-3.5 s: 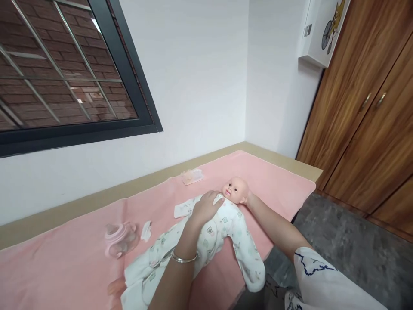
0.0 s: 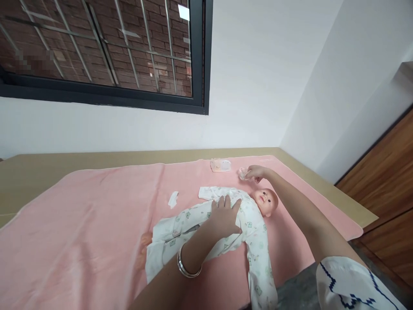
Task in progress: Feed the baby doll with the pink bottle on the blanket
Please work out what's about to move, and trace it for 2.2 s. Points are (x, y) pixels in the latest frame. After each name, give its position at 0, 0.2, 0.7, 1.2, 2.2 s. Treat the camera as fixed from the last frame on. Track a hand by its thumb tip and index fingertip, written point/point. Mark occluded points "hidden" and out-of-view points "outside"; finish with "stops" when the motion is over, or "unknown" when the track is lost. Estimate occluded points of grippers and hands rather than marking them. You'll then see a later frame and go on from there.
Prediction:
left hand: (242, 236)/(239, 200) (241, 235)/(239, 200) (240, 236)/(238, 201) (243, 236)/(238, 201) (241, 210)/(240, 198)

